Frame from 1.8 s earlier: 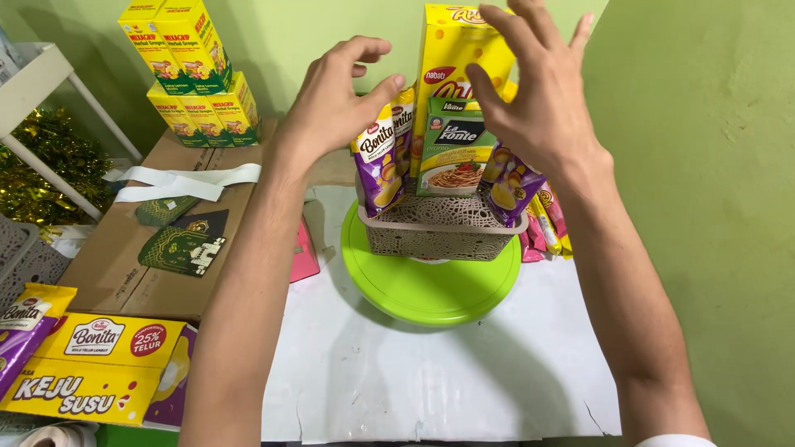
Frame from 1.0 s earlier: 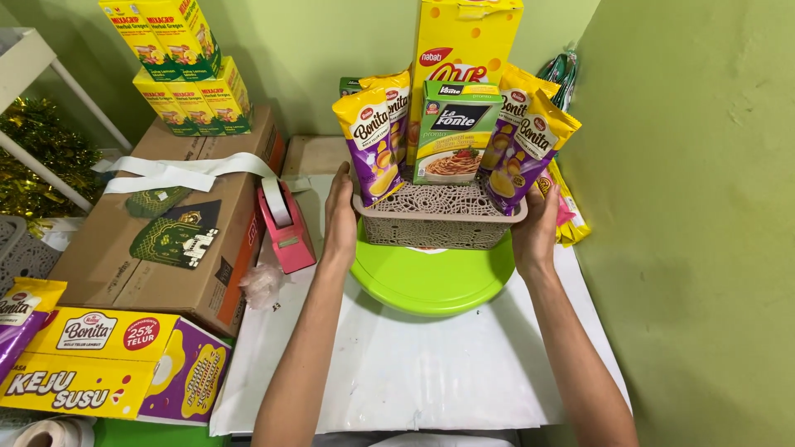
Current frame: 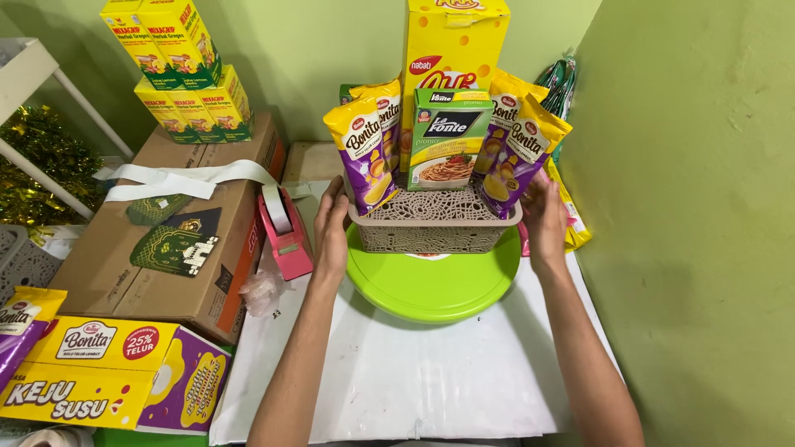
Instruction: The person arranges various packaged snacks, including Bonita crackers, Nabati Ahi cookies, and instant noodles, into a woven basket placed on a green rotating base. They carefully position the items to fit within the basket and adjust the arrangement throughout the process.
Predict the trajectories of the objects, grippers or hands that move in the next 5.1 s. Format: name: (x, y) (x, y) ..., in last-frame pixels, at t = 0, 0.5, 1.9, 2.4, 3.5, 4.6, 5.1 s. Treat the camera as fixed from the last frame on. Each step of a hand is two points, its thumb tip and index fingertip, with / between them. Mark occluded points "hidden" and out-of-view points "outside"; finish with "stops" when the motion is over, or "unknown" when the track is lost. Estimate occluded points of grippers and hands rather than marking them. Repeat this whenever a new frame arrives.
yellow Ahh snack stick: hidden hidden hidden hidden hidden (611, 185) (710, 208)
yellow Ahh snack stick: hidden hidden hidden hidden hidden (596, 182) (654, 199)
pink Ahh snack stick: (551, 205) (551, 205) (551, 205) (551, 205) (551, 205) (563, 189) (558, 181)
yellow Ahh snack stick: hidden hidden hidden hidden hidden (554, 220) (590, 233)
left hand: (343, 197)/(337, 175) (337, 197)/(332, 173) (374, 245)/(385, 238) (486, 293)/(495, 294) (452, 284)/(461, 288) (463, 284)/(476, 284) (439, 301)/(423, 240)
right hand: (552, 181)/(526, 171) (543, 238)/(557, 230) (555, 223)/(572, 221) (576, 229)/(582, 219) (576, 211)/(581, 213) (599, 174)/(618, 157) (682, 231)/(720, 185)

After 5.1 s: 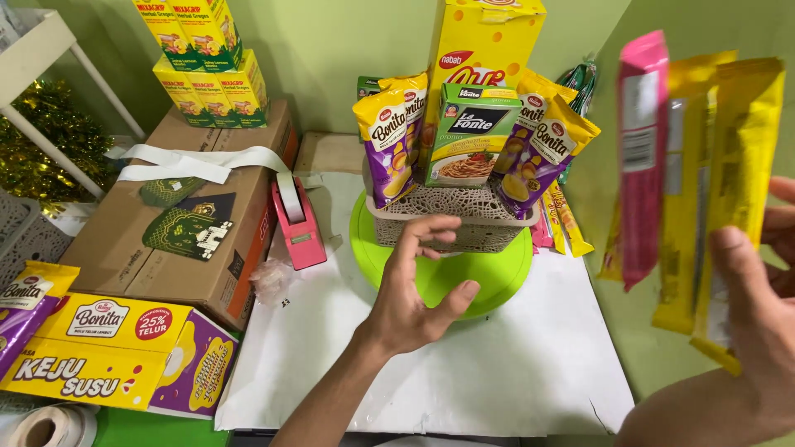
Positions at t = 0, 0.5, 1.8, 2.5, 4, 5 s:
yellow Ahh snack stick: (743, 209) (446, 206) (503, 195) (475, 230) (443, 204) (466, 201)
yellow Ahh snack stick: (686, 199) (400, 185) (426, 209) (433, 219) (312, 183) (413, 195)
pink Ahh snack stick: (641, 159) (385, 198) (389, 192) (406, 214) (260, 181) (381, 191)
yellow Ahh snack stick: (617, 230) (393, 254) (394, 241) (385, 254) (317, 238) (389, 250)
left hand: (471, 287)/(453, 228) (435, 195)/(408, 175) (431, 205)/(425, 167) (443, 233)/(455, 173) (307, 180)/(291, 137) (418, 198)/(406, 167)
right hand: (714, 230)/(753, 187) (443, 221)/(450, 183) (523, 180)/(503, 152) (466, 214)/(453, 198) (473, 212)/(458, 199) (438, 212)/(436, 208)

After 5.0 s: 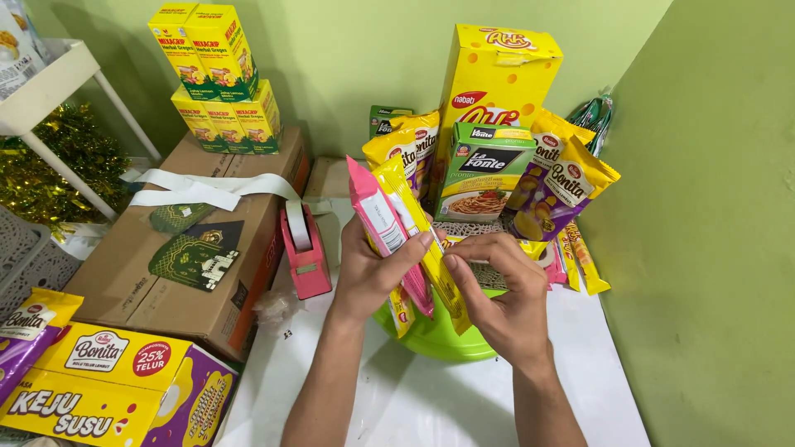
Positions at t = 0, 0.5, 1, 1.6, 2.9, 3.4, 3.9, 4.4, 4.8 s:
yellow Ahh snack stick: (422, 242) (421, 256) (399, 273) (152, 240) (362, 235) (436, 217) (470, 235) (525, 259) (620, 227)
pink Ahh snack stick: (389, 236) (374, 241) (344, 250) (106, 283) (326, 230) (405, 235) (429, 247) (378, 236) (356, 227)
yellow Ahh snack stick: (395, 298) (389, 303) (305, 295) (213, 285) (367, 300) (412, 302) (401, 306) (384, 273) (367, 260)
left hand: (427, 246)/(415, 211) (418, 250)/(410, 206) (374, 263)/(380, 216) (134, 246)/(68, 241) (370, 224)/(348, 179) (433, 237)/(423, 211) (457, 259)/(447, 233) (405, 236)/(403, 217) (385, 222)/(381, 205)
right hand: (447, 261)/(446, 257) (454, 254)/(446, 255) (445, 255)/(436, 263) (365, 310)/(358, 309) (444, 279)/(425, 246) (461, 267)/(452, 267) (457, 271)/(458, 240) (532, 243)/(491, 240) (606, 227)/(623, 219)

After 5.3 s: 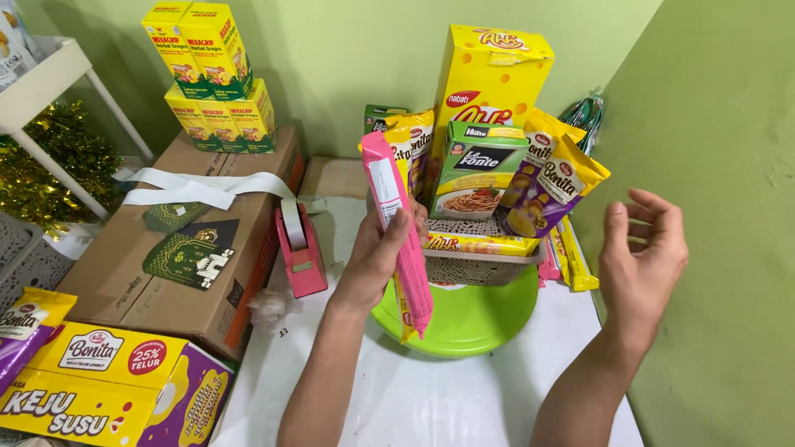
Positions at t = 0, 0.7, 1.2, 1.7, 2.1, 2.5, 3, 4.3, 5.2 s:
pink Ahh snack stick: (397, 233) (465, 235) (526, 236) (662, 222) (558, 259) stops
yellow Ahh snack stick: (402, 286) (425, 262) (405, 252) (389, 245) (409, 253) (429, 267) (411, 258) (90, 287) (310, 239)
left hand: (407, 213)/(414, 210) (438, 212)/(461, 239) (397, 195)/(423, 211) (385, 203)/(403, 205) (413, 204)/(431, 214) (445, 221)/(460, 244) (435, 226)/(437, 246) outside/(60, 246) (237, 200)/(278, 190)
right hand: (610, 211)/(626, 198) (481, 247)/(455, 230) (547, 224)/(487, 212) (648, 228)/(674, 211) (630, 222)/(647, 211) (480, 237)/(481, 205) (453, 244)/(448, 244) (289, 319)/(282, 307) (400, 276)/(370, 261)

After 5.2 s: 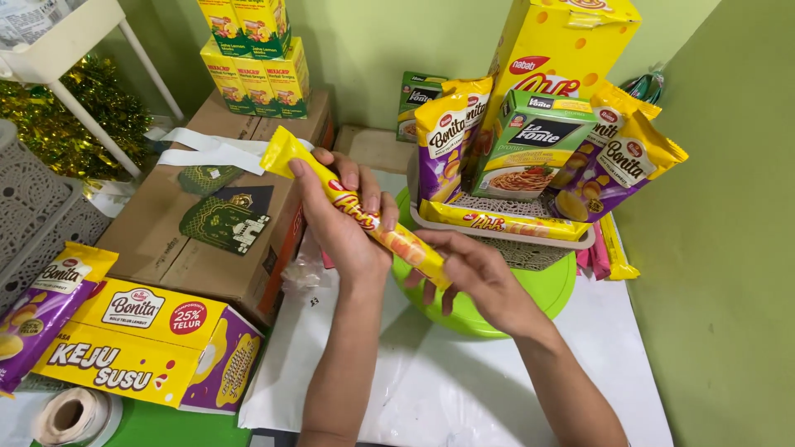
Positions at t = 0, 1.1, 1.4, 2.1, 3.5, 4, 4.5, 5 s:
yellow Ahh snack stick: (358, 211) (628, 236) (628, 236) (628, 236) (628, 236) (628, 236) (628, 236) (607, 228)
left hand: (287, 165)/(327, 157) (379, 162)/(379, 150) (421, 193)/(406, 157) (447, 205)/(429, 173) (382, 150)/(373, 125) (377, 146)/(372, 129) (378, 145)/(375, 129) (386, 148)/(381, 134)
right hand: (451, 255)/(413, 238) (639, 237)/(656, 228) (642, 228)/(639, 205) (596, 224)/(585, 230) (678, 195)/(697, 177) (686, 198)/(700, 181) (672, 201)/(672, 191) (596, 245)/(611, 228)

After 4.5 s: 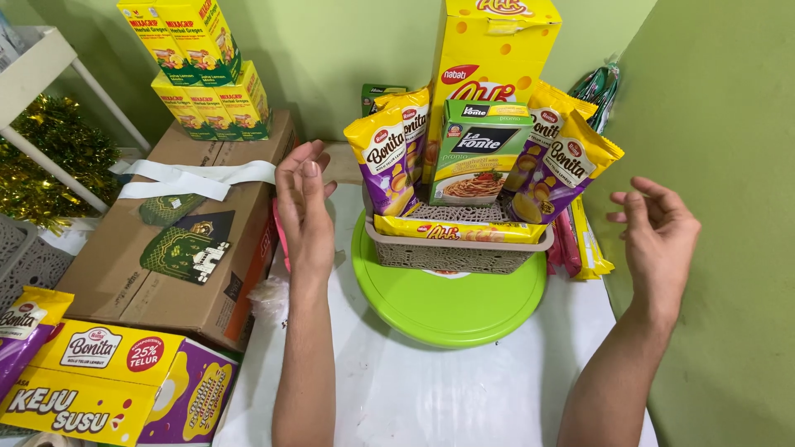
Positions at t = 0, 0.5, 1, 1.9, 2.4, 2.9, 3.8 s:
yellow Ahh snack stick: (581, 237) (578, 224) (686, 175) (610, 169) (642, 114) (593, 104) (553, 126)
left hand: (312, 169)/(315, 151) (325, 170)/(325, 154) (333, 188)/(341, 182) (510, 264)/(502, 228) (437, 218)/(423, 193) (426, 216)/(412, 192) (419, 212)/(404, 190)
right hand: (627, 196)/(627, 186) (572, 241)/(586, 223) (682, 198)/(700, 182) (662, 129)/(672, 98) (693, 56)/(704, 55) (626, 54)/(643, 56) (571, 84)/(605, 85)

